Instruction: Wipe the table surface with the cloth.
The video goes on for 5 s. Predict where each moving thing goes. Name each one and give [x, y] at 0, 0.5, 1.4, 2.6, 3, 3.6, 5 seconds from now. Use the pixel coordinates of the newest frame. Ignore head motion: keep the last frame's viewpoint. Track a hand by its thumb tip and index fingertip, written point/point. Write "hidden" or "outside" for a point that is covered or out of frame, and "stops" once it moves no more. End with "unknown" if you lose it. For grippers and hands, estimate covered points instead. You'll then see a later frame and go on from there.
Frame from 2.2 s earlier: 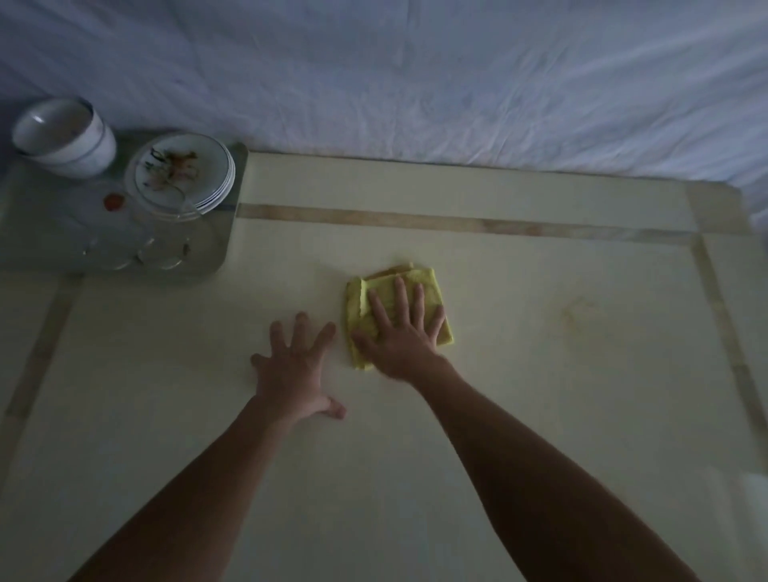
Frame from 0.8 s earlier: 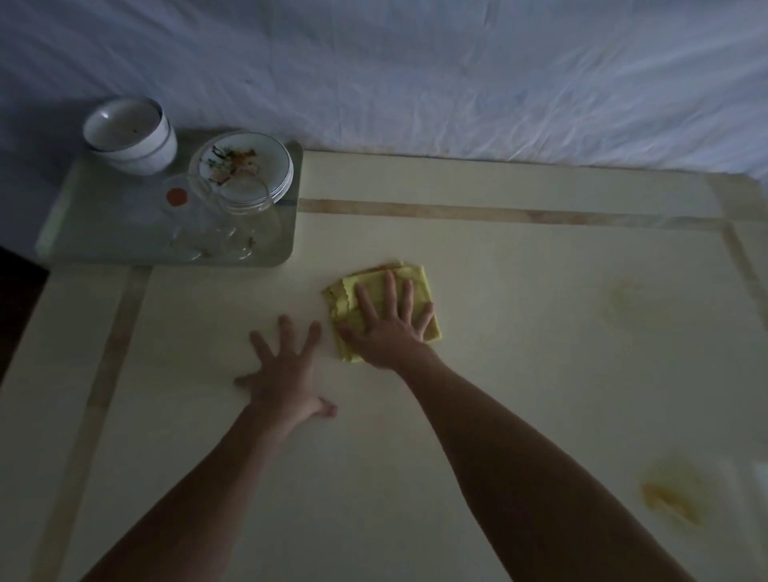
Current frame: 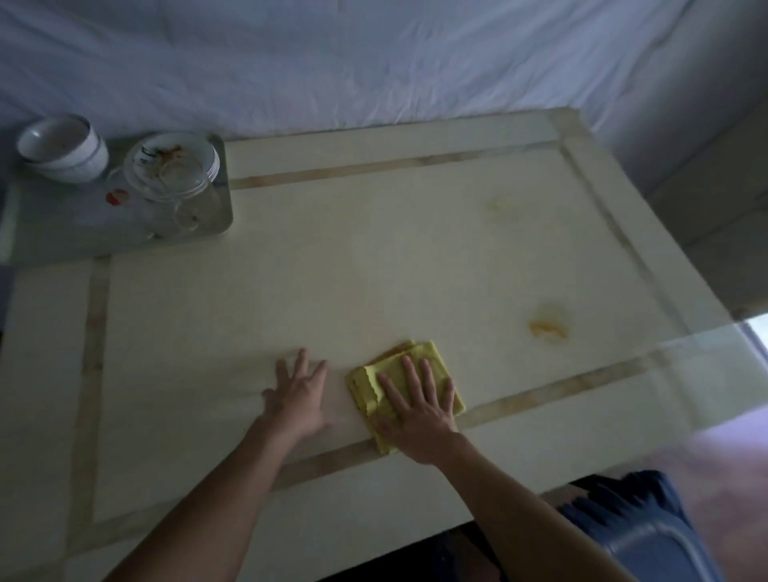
yellow folded cloth: [404, 394] [505, 393] [555, 288] [513, 209] [477, 176] [558, 231] [571, 189]
left hand: [334, 420]/[324, 359] [450, 421]/[451, 359] [508, 309]/[486, 257] [476, 250]/[462, 200] [452, 252]/[438, 194] [501, 259]/[484, 210] [526, 228]/[521, 178]
right hand: [374, 416]/[382, 373] [469, 400]/[488, 365] [529, 301]/[533, 271] [493, 221]/[491, 197] [453, 183]/[457, 163] [539, 236]/[540, 217] [550, 189]/[556, 173]

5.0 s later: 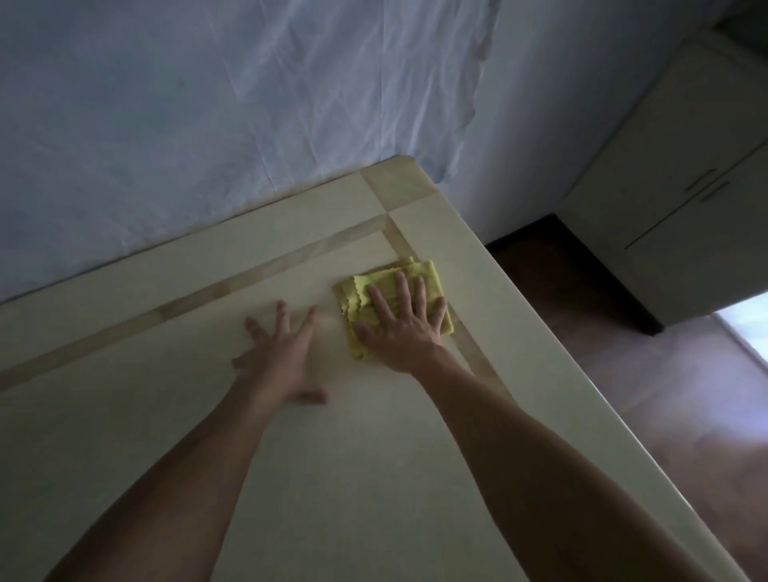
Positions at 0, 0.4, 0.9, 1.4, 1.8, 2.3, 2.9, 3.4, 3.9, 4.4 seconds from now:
yellow folded cloth: [394, 307] [424, 469] outside outside [520, 551] outside outside outside hidden hidden
left hand: [330, 396]/[315, 307] [335, 505]/[326, 419] outside outside outside/[409, 508] outside/[351, 574] outside outside unknown
right hand: [357, 321]/[371, 283] [375, 469]/[397, 413] outside outside/[451, 567] [451, 510]/[484, 454] outside outside outside unknown

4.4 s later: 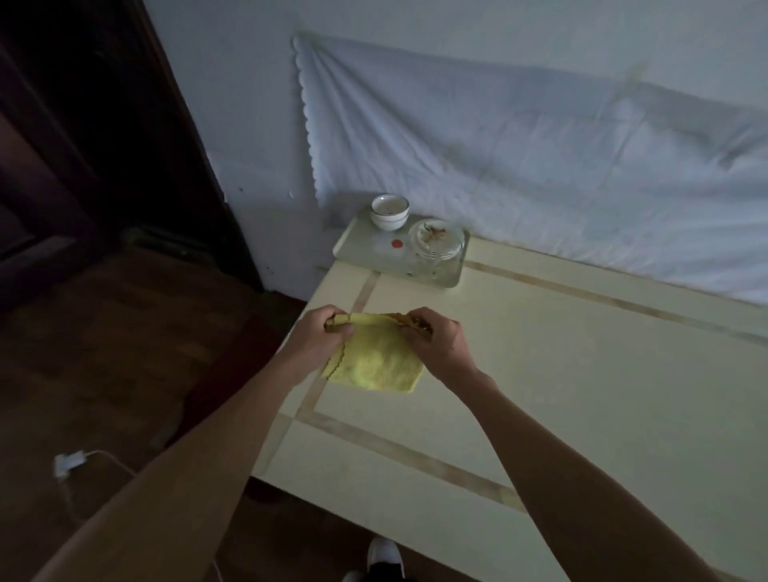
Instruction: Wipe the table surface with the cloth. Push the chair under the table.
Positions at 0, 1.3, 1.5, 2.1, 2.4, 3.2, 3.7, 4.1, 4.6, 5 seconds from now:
yellow folded cloth: [373, 352] [355, 247] stops
left hand: [352, 326]/[351, 326] [331, 217]/[333, 215] [343, 220]/[347, 213] [346, 250]/[359, 240] [377, 235]/[390, 224] [294, 520]/[336, 539] outside unknown
right hand: [408, 332]/[405, 321] [365, 223]/[367, 221] [375, 221]/[387, 216] [361, 254]/[370, 245] [400, 244]/[415, 239] outside unknown

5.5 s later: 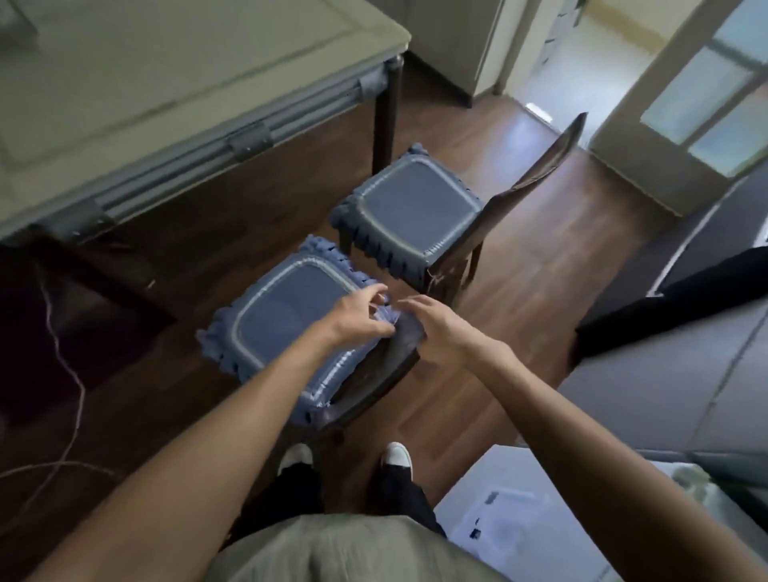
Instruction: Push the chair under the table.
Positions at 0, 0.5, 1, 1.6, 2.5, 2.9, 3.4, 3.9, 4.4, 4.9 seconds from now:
wooden chair with blue cushion: [324, 342] [326, 346] [295, 319] [204, 262] [163, 216] [155, 214] [154, 208] stops
left hand: [395, 329]/[384, 291] [383, 399]/[375, 383] [308, 356]/[307, 347] [146, 268]/[150, 265] [70, 166]/[74, 160] [63, 162]/[70, 159] [64, 98]/[59, 77] [312, 133]/[318, 114] [538, 139]/[537, 122] [551, 119]/[547, 112]
right hand: [421, 340]/[395, 308] [404, 371]/[403, 361] [334, 346]/[336, 327] [175, 258]/[187, 251] [88, 157]/[103, 156] [86, 153]/[102, 153] [103, 83]/[96, 69] [370, 148]/[364, 130] [576, 159]/[570, 147] [582, 121]/[573, 116]

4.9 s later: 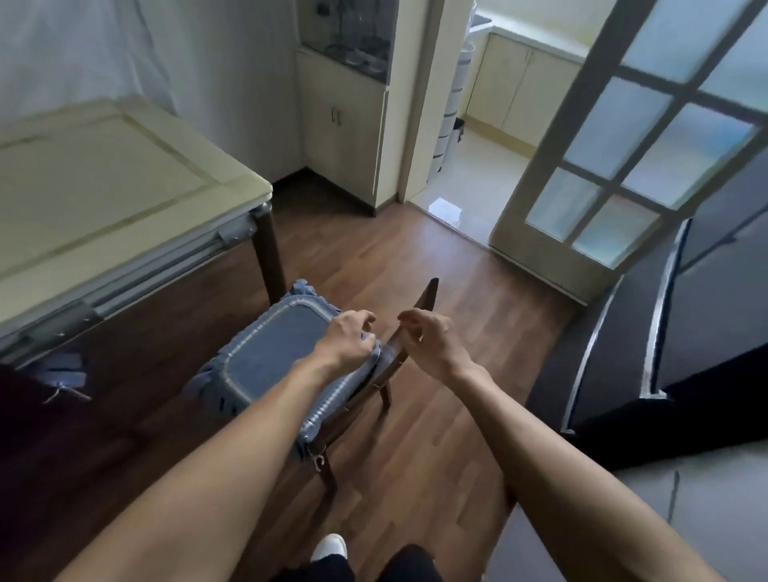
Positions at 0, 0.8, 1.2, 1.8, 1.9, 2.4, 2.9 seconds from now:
wooden chair with blue cushion: [318, 372] [317, 373] [313, 373] [258, 341] [246, 336] [215, 319] [196, 309]
left hand: [371, 333]/[372, 317] [375, 357]/[377, 369] [362, 350]/[365, 371] [261, 309]/[267, 323] [240, 299]/[246, 312] [156, 256]/[159, 267] [113, 230]/[116, 246]
right hand: [409, 329]/[401, 322] [397, 326]/[414, 335] [388, 321]/[405, 328] [299, 279]/[316, 286] [280, 271]/[297, 277] [199, 233]/[215, 242] [155, 210]/[170, 217]

